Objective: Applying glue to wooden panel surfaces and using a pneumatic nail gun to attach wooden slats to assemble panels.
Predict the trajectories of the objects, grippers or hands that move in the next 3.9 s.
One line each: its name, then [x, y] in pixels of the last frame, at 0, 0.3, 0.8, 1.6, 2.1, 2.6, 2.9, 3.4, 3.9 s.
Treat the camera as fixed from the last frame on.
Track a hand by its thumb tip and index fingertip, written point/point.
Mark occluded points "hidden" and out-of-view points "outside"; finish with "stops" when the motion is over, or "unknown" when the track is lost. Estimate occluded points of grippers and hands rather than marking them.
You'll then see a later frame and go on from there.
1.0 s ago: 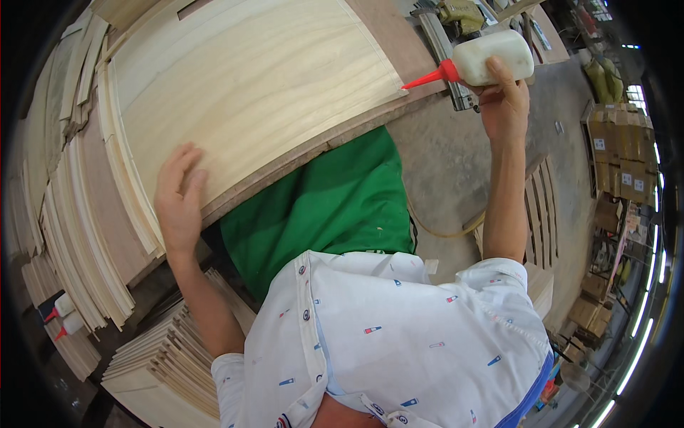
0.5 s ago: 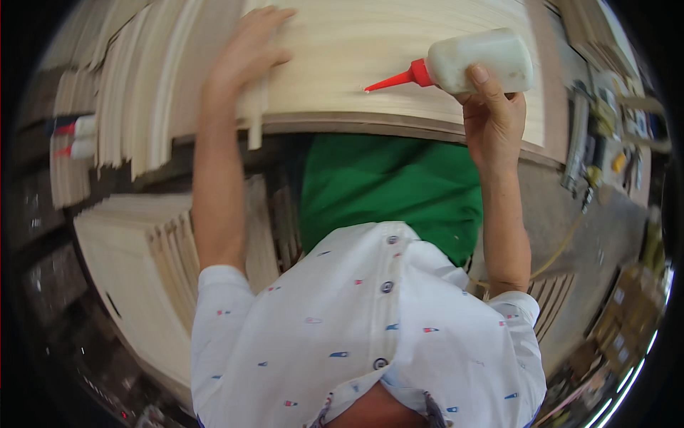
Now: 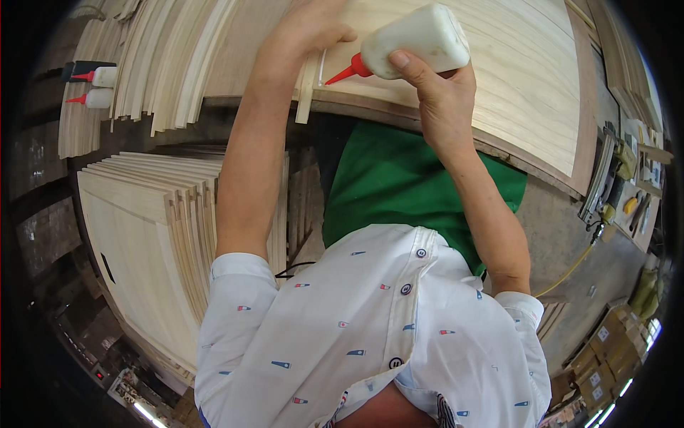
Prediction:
white glue bottle with red nozzle: [409, 45] [433, 50] [552, 119] [621, 212] [641, 109] [609, 107] [620, 103] stops
left hand: [345, 31]/outside [347, 31]/outside [338, 31]/outside [318, 28]/outside [302, 28]/[301, 7] [302, 1]/outside outside outside [286, 37]/[303, 27]
right hand: [394, 54]/[421, 29] [421, 57]/[444, 32] [543, 126]/[554, 106] [622, 216]/[634, 206] [640, 128]/[648, 116] [614, 103]/[615, 94] [597, 98]/[599, 84] [593, 142]/[595, 132] outside

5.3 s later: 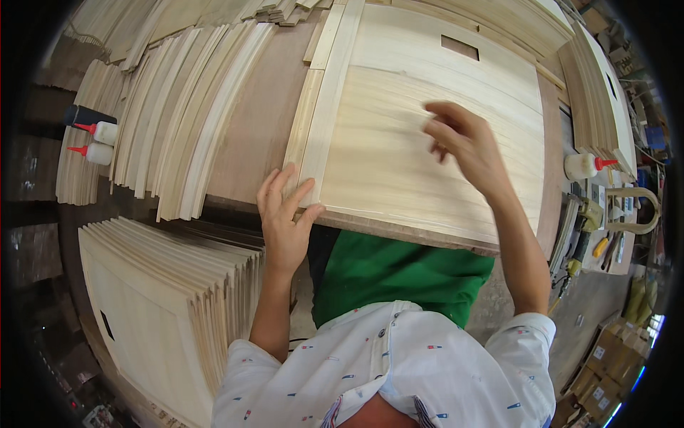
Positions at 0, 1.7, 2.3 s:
long pale wooden slat: [331, 96] [333, 113] [338, 109]
olive pneumatic nail gun: [579, 228] [546, 73] [398, 2]
left hand: [319, 209]/[311, 183] [354, 42]/[348, 28] [355, 44]/[350, 31]
right hand: [430, 125]/[426, 110] [557, 78]/[558, 87] outside

